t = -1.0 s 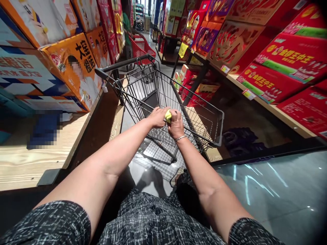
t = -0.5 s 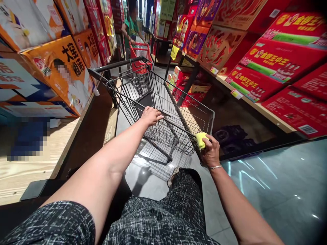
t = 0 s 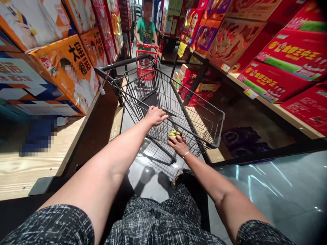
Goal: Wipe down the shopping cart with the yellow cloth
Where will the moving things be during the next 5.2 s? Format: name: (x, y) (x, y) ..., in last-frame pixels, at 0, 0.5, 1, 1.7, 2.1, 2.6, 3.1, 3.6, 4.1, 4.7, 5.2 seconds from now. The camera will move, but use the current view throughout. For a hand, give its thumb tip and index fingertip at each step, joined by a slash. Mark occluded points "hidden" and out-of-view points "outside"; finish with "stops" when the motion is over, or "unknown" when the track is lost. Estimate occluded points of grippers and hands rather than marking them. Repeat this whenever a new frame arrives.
yellow cloth: (174, 135) (180, 136) (181, 143) (201, 140) (167, 120) (197, 145) (172, 150) (175, 146) (167, 151) (172, 139) (167, 136)
black wire shopping cart: (161, 109) (161, 108) (162, 109) (164, 110) (163, 108) (161, 103) (162, 102) (163, 102) (163, 104) (160, 102) (157, 102)
left hand: (168, 116)/(164, 119) (168, 116)/(163, 118) (168, 116)/(164, 118) (167, 117)/(162, 118) (165, 114)/(161, 118) (164, 112)/(164, 113) (175, 123)/(172, 123) (167, 121)/(165, 120) (166, 125)/(162, 122) (163, 131)/(160, 133) (153, 131)/(149, 136)
right hand: (173, 145)/(168, 143) (179, 145)/(173, 142) (181, 152)/(175, 151) (204, 147)/(200, 138) (168, 125)/(162, 120) (194, 151)/(189, 149) (172, 156)/(168, 156) (173, 156)/(167, 153) (168, 159)/(161, 157) (179, 145)/(174, 137) (170, 143)/(166, 132)

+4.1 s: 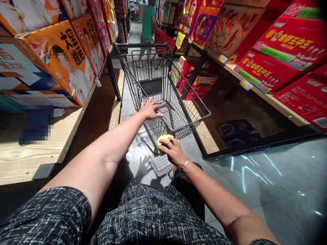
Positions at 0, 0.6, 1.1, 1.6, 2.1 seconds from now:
yellow cloth: (164, 141) (169, 129) (163, 126) (145, 136) (142, 142)
black wire shopping cart: (159, 95) (157, 93) (154, 93) (149, 93) (147, 93)
left hand: (162, 116)/(159, 113) (160, 122)/(157, 124) (150, 122)/(147, 126) (142, 117)/(141, 124) (138, 115)/(137, 121)
right hand: (165, 148)/(158, 147) (175, 135)/(170, 127) (166, 133)/(163, 123) (142, 143)/(137, 144) (145, 148)/(140, 149)

